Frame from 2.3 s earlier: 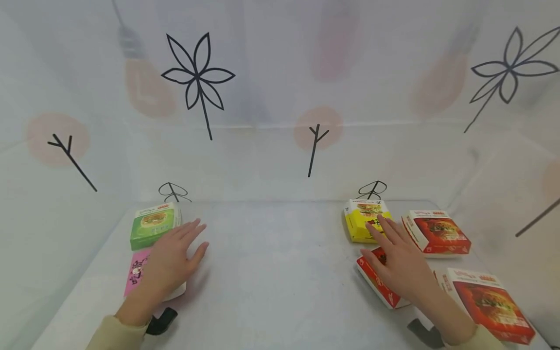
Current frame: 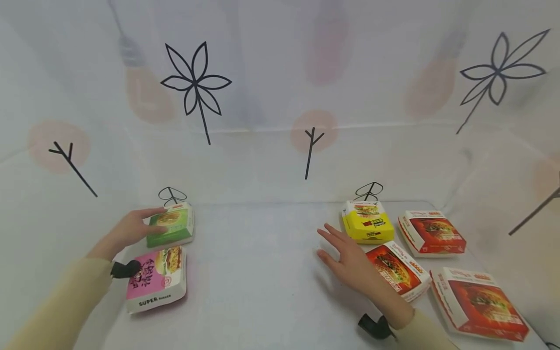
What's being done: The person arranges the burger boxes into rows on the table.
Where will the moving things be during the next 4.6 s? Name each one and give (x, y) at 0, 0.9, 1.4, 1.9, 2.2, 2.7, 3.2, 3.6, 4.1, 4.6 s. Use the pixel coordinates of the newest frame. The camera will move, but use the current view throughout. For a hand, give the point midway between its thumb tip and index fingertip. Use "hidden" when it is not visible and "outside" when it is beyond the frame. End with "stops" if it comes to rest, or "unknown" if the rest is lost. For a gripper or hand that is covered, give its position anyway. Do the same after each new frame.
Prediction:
green and white burger box: (171, 226) (201, 225) (221, 228) (234, 231) (237, 233) (238, 233) (240, 233) (242, 231) stops
left hand: (173, 221) (206, 220) (227, 224) (239, 227) (242, 229) (244, 230) (243, 231) (239, 229) stops
right hand: (324, 242) (294, 228) (277, 226) (265, 220) (261, 217) (263, 216) (264, 218) (268, 219) (275, 223) (273, 227)

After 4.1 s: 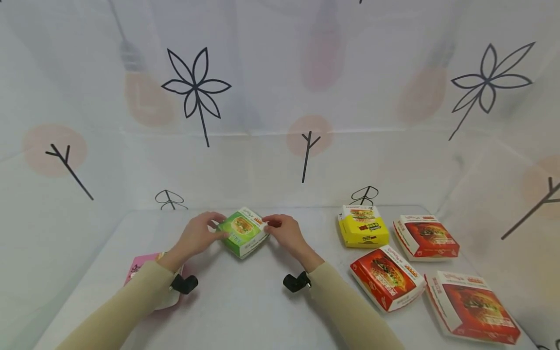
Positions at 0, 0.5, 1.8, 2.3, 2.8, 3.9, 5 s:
left hand: (233, 227) (236, 230) (237, 228) (231, 229) (236, 230) (248, 238) (242, 228)
right hand: (272, 225) (270, 230) (263, 231) (270, 232) (267, 238) (262, 236) (259, 231)

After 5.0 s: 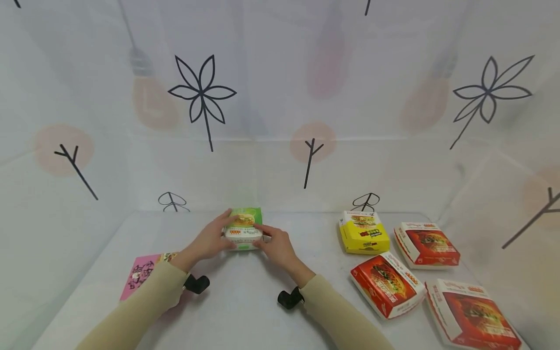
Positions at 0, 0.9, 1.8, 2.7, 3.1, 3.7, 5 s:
pink and white burger box: (150, 279) (150, 279) (150, 279) (150, 279) (158, 283) (185, 287) (236, 278)
left hand: (244, 231) (244, 229) (218, 222) (155, 259) (160, 265) (187, 270) (233, 261)
right hand: (261, 234) (265, 230) (269, 230) (256, 244) (253, 245) (248, 251) (251, 259)

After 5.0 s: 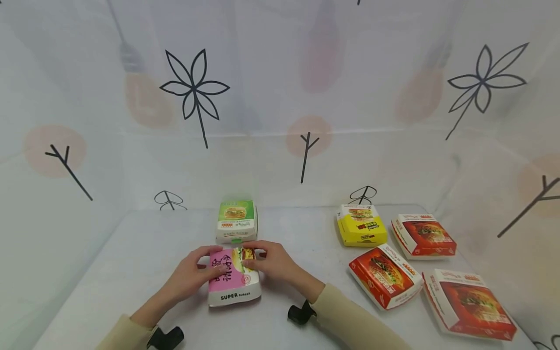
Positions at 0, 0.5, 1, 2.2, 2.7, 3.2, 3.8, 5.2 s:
left hand: (232, 259) (223, 269) (228, 273) (215, 272) (224, 273) (233, 283) (235, 284) (232, 272)
right hand: (249, 256) (249, 255) (252, 255) (255, 264) (252, 272) (250, 275) (250, 276) (249, 270)

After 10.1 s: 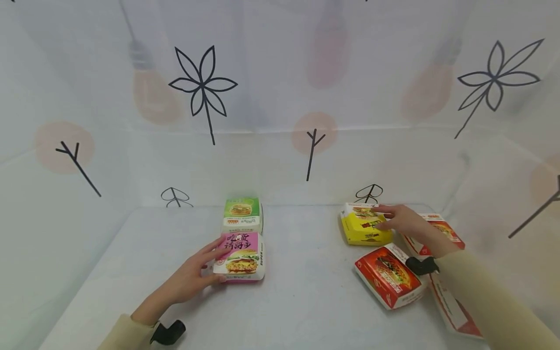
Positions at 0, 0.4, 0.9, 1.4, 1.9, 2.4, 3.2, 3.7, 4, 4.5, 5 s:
yellow and white burger box: (367, 224) (356, 223) (345, 223) (333, 221) (319, 220) (307, 220) (297, 219) stops
left hand: (238, 264) (237, 263) (238, 263) (238, 264) (238, 261) (235, 246) (264, 210) (288, 206) (293, 212) stops
right hand: (380, 220) (371, 219) (359, 218) (347, 217) (333, 215) (321, 216) (313, 214) stops

